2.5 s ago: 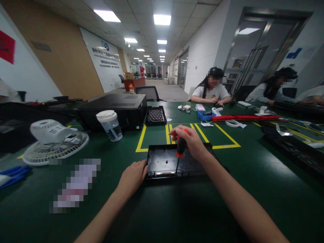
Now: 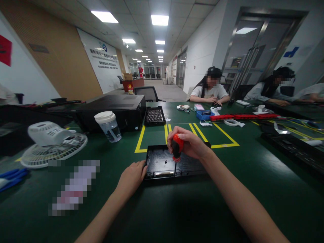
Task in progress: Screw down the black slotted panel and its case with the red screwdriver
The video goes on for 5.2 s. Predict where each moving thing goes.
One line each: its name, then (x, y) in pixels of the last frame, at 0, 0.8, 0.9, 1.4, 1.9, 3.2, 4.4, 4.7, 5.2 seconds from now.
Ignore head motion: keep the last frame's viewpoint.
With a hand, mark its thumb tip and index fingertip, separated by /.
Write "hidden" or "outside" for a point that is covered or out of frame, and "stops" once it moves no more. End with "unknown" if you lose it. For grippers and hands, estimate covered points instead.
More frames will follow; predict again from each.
right hand: (179, 136)/(174, 138) (180, 135)/(180, 136) (180, 135)/(181, 136) (179, 136)/(182, 137) (177, 135)/(185, 137) (174, 133)/(187, 139) (174, 132)/(180, 138) (178, 129)/(181, 140) (178, 133)/(177, 138)

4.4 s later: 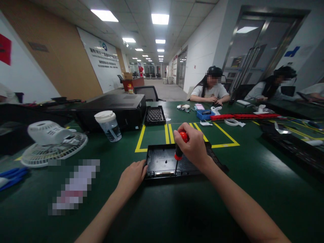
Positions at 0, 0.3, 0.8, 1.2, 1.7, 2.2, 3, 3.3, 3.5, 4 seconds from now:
right hand: (175, 132)/(180, 137) (178, 129)/(182, 140) (178, 132)/(178, 138) (182, 131)/(174, 136) (185, 131)/(179, 140) (181, 133)/(176, 140) (177, 138)/(177, 139) (176, 136)/(178, 137) (175, 134)/(178, 136) (180, 128)/(172, 138)

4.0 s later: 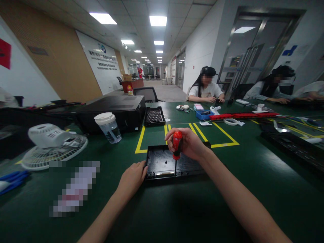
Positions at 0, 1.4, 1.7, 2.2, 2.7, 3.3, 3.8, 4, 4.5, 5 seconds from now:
right hand: (178, 129)/(170, 138) (180, 135)/(177, 136) (180, 135)/(180, 136) (180, 136)/(182, 137) (178, 135)/(185, 137) (178, 133)/(189, 138) (176, 132)/(188, 138) (176, 133)/(188, 138) (175, 134)/(184, 140) (173, 135)/(183, 138)

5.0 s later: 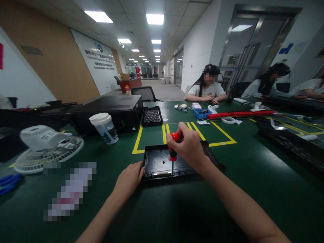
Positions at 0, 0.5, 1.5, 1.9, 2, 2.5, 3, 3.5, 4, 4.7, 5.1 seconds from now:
right hand: (168, 135)/(178, 138) (166, 137)/(157, 135) (177, 134)/(170, 142) (177, 134)/(170, 142) (177, 134)/(170, 141) (175, 135)/(168, 141) (176, 137)/(170, 139) (175, 138)/(169, 139) (173, 139)/(170, 139) (174, 138)/(171, 137) (170, 142)/(168, 140)

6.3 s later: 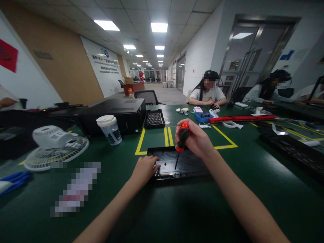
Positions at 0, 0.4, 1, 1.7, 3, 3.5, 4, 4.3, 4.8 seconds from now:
red and black screwdriver: (181, 144) (183, 144) (183, 144) (191, 140) (193, 145) (193, 146) (193, 152) stops
small black screw: (165, 164) hidden hidden (166, 163) (163, 170) stops
left hand: (159, 165)/(159, 161) (165, 164)/(163, 161) (165, 162)/(166, 162) (166, 168)/(167, 165) (165, 169)/(164, 168) (165, 169)/(163, 167) (165, 171)/(165, 170) (166, 172)/(166, 170) (165, 170)/(167, 167)
right hand: (189, 122)/(180, 125) (192, 121)/(183, 124) (193, 120)/(185, 123) (212, 112)/(201, 122) (220, 114)/(210, 127) (221, 119)/(213, 130) (226, 125)/(214, 140) (226, 131)/(213, 145) (225, 128)/(212, 142)

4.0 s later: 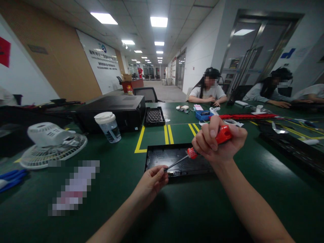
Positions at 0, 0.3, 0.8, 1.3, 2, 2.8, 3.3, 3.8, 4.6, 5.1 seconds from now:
red and black screwdriver: (196, 150) (196, 153) (195, 151) (194, 145) (158, 147) (154, 150) stops
small black screw: (165, 170) (166, 171) (166, 169) (168, 169) (156, 171) (153, 174) stops
left hand: (166, 169)/(165, 168) (167, 170)/(167, 169) (166, 169)/(168, 166) (146, 157)/(148, 155) (146, 166)/(145, 163) (146, 166)/(145, 164) (146, 166)/(145, 164) (146, 166)/(145, 164) (146, 167)/(145, 165) (146, 165)/(145, 161)
right hand: (233, 122)/(219, 137) (233, 128)/(219, 143) (233, 125)/(217, 140) (226, 116)/(210, 125) (159, 124)/(152, 128) (156, 130)/(150, 134) (155, 131)/(149, 135) (155, 131)/(149, 135) (151, 132)/(146, 137) (154, 131)/(149, 134)

